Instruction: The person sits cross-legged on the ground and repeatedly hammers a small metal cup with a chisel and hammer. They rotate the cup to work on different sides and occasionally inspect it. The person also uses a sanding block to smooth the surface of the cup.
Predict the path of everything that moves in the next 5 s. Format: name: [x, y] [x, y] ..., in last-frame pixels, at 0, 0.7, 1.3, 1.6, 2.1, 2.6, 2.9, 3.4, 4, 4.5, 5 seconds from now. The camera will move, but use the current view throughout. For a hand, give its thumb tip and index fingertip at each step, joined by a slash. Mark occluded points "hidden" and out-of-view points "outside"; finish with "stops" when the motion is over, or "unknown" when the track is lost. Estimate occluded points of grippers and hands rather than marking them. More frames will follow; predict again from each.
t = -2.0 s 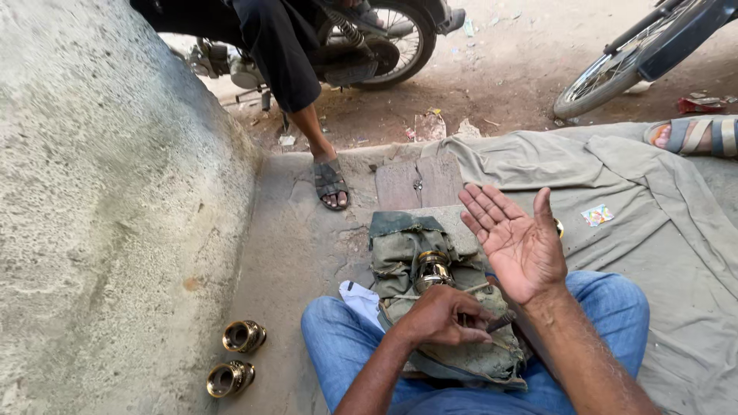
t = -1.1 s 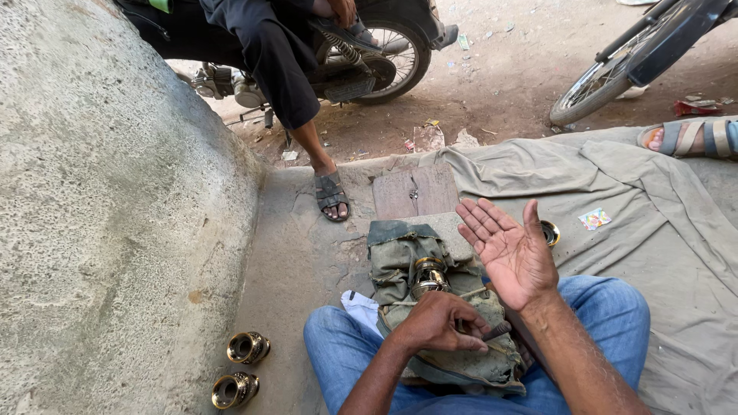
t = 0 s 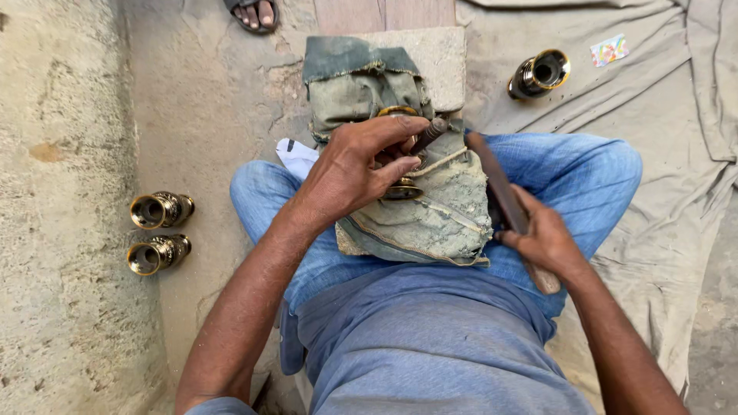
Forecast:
metal chisel: [424, 138] [430, 143] [423, 141] [415, 144] [402, 150] [394, 145] [392, 147] hidden hidden hidden hidden
wooden mallet stick: [511, 211] [597, 134] [524, 143] [566, 120] [506, 145] [470, 121] [467, 104] [469, 139] [470, 135] [462, 127] [455, 115]
left hand: [415, 164]/[423, 121] [419, 164]/[433, 125] [416, 163]/[425, 125] [413, 165]/[416, 129] [408, 164]/[409, 134] [402, 162]/[395, 137] [396, 163]/[385, 143] [394, 163]/[383, 138] [392, 164]/[378, 143] [391, 164]/[374, 135] [387, 161]/[362, 134]
right hand: [499, 238]/[512, 180] [530, 187]/[562, 170] [539, 168]/[562, 143] [550, 171]/[575, 146] [524, 159]/[549, 135] [484, 150]/[492, 108] [488, 150]/[498, 104] [507, 150]/[515, 117] [506, 146]/[515, 123] [491, 150]/[494, 102] [477, 129]/[503, 88]

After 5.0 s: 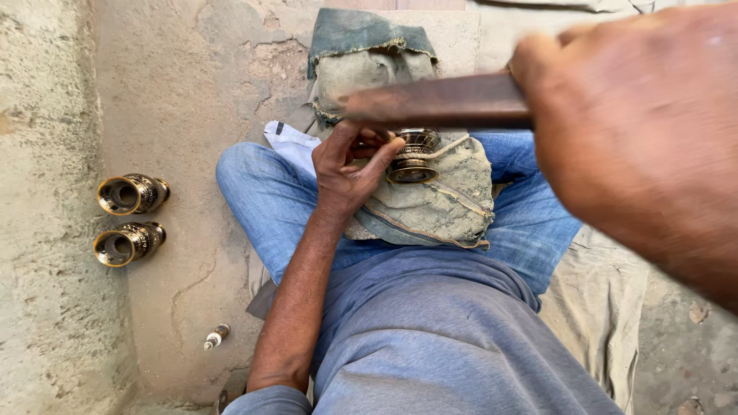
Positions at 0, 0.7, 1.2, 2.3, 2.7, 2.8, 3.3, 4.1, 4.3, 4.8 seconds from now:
metal chisel: hidden [377, 156] [379, 90] [404, 173] [406, 163] [396, 158] [403, 251] [401, 191] [393, 139] [441, 101]
wooden mallet stick: [467, 101] [502, 235] hidden [514, 255] [514, 255] [514, 255] [514, 255] [514, 255] [514, 255] [474, 227]
engraved brass vase: [414, 143] [414, 143] [412, 140] [480, 56] stops
engraved brass vase: [529, 67] [529, 67] [529, 67] [555, 44] [531, 64] [538, 72] [421, 141] [430, 134] stops
thin rope loop: [441, 151] [441, 151] [409, 94] [425, 138] [425, 138] [425, 138] [419, 207] [449, 150] stops
left hand: [400, 144]/[378, 115] [371, 168]/[370, 143] [399, 85]/[393, 48] [402, 160]/[414, 131] [403, 156]/[408, 138] [387, 157]/[395, 142] [401, 227]/[416, 210] [419, 165]/[421, 146] [395, 150]/[401, 126] [448, 136]/[450, 101]
right hand: [515, 110]/[544, 71] [494, 249]/[507, 224] [438, 171]/[428, 155] [525, 9]/outside [536, 32]/[554, 19] [545, 46]/[564, 38] [451, 176]/[458, 176] outside [707, 186]/[729, 138] [465, 198]/[462, 159]

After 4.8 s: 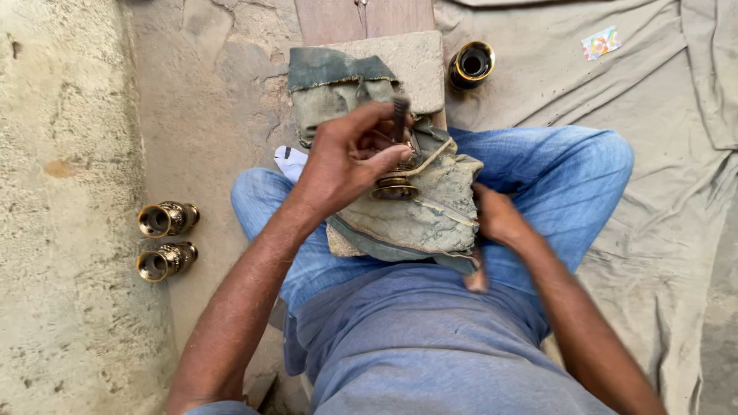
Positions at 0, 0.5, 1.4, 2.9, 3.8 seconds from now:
metal chisel: [399, 122] [445, 146] [443, 152] [427, 144] [410, 142]
wooden mallet stick: [477, 240] [595, 240] [614, 161] [601, 123] [515, 140]
left hand: [409, 155]/[409, 120] [431, 167]/[456, 131] [427, 168]/[446, 137] [415, 165]/[428, 126] [406, 164]/[409, 124]
right hand: [460, 211]/[457, 171] [559, 259]/[572, 208] [540, 204]/[562, 181] [547, 168]/[551, 148] [538, 157]/[544, 139]

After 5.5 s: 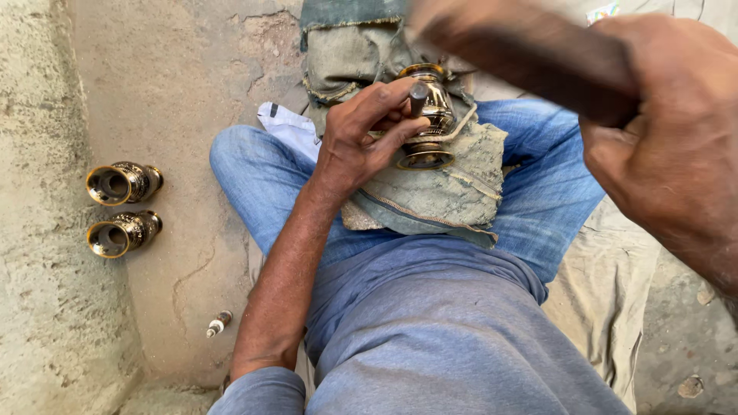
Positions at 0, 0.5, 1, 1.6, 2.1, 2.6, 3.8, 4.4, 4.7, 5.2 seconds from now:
metal chisel: [416, 101] [418, 105] [413, 111] [396, 162] [439, 114] [495, 111] [476, 108] [459, 102] [454, 103] [441, 100]
wooden mallet stick: [542, 63] [537, 66] [533, 67] [449, 109] [567, 127] [650, 166] [638, 107] [659, 91] [602, 81] [664, 45]
left hand: [424, 128]/[418, 87] [426, 127]/[412, 96] [422, 129]/[408, 96] [405, 172]/[401, 146] [446, 133]/[452, 94] [470, 129]/[493, 97] [458, 128]/[476, 87] [452, 127]/[456, 87] [448, 128]/[453, 87] [442, 122]/[439, 81]

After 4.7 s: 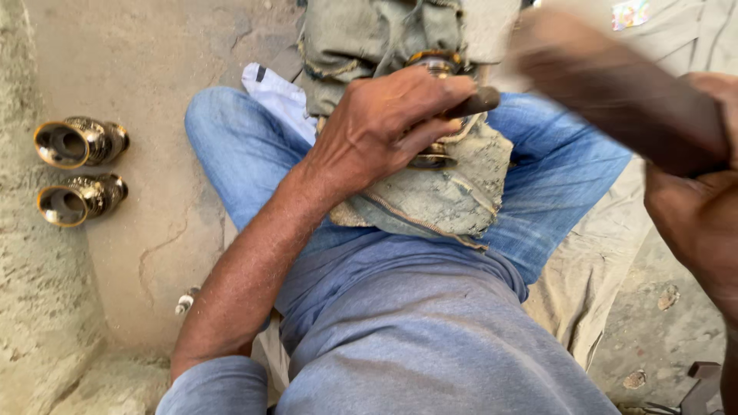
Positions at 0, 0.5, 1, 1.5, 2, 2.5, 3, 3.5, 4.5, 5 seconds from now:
metal chisel: [467, 105] [453, 100] [438, 103] [410, 97] [387, 143] [425, 165] [501, 111] [500, 122] [502, 117] [504, 112]
wooden mallet stick: [628, 98] [710, 73] [577, 93] [589, 59] [521, 165] [527, 188] [532, 203] [648, 202] [589, 170] [626, 156]
engraved brass vase: [432, 106] [432, 106] [432, 106] [432, 106] [432, 106] [431, 110] [431, 147] stops
left hand: [456, 131]/[468, 88] [451, 124]/[454, 79] [439, 123]/[435, 89] [421, 124]/[411, 82] [398, 168]/[390, 143] [415, 156]/[432, 137] [481, 134]/[504, 99] [475, 135]/[510, 108] [472, 132]/[505, 102] [474, 129]/[503, 99]
right hand: [665, 141]/[676, 99] [670, 131]/[679, 72] [664, 135]/[673, 90] [672, 134]/[679, 108] [471, 209]/[483, 179] [455, 168]/[453, 156] [524, 242]/[546, 226] [547, 228]/[576, 220] [563, 200]/[590, 194] [572, 190]/[593, 190]

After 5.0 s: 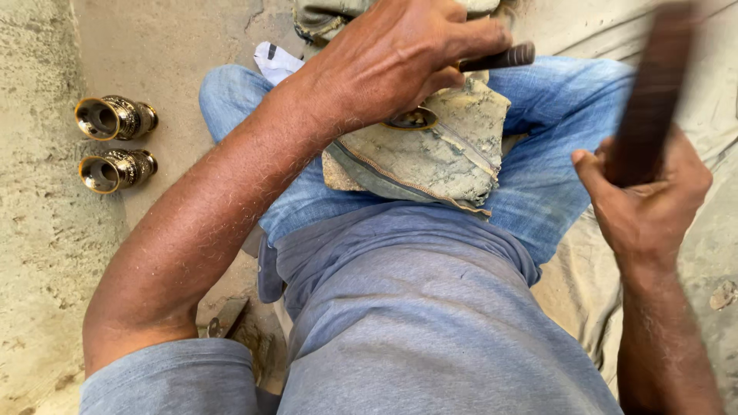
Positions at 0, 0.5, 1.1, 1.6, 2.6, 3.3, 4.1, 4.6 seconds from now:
metal chisel: [494, 59] [490, 56] [482, 47] [470, 42] [458, 26] [436, 25] [394, 44] [346, 60]
wooden mallet stick: [646, 110] [681, 104] [701, 100] [623, 74] outside [703, 18] outside [622, 31]
left hand: [462, 83]/[490, 44] [459, 82]/[491, 35] [458, 74]/[488, 25] [456, 69]/[484, 13] [441, 63]/outside [433, 62]/outside [415, 67]/[409, 25] [363, 86]/[353, 41]
right hand: [586, 155]/[609, 154] [580, 134]/[612, 133] [594, 135]/[627, 134] [629, 127]/[659, 123] [670, 98]/[730, 99] outside [658, 36]/outside [619, 140]/[674, 111]

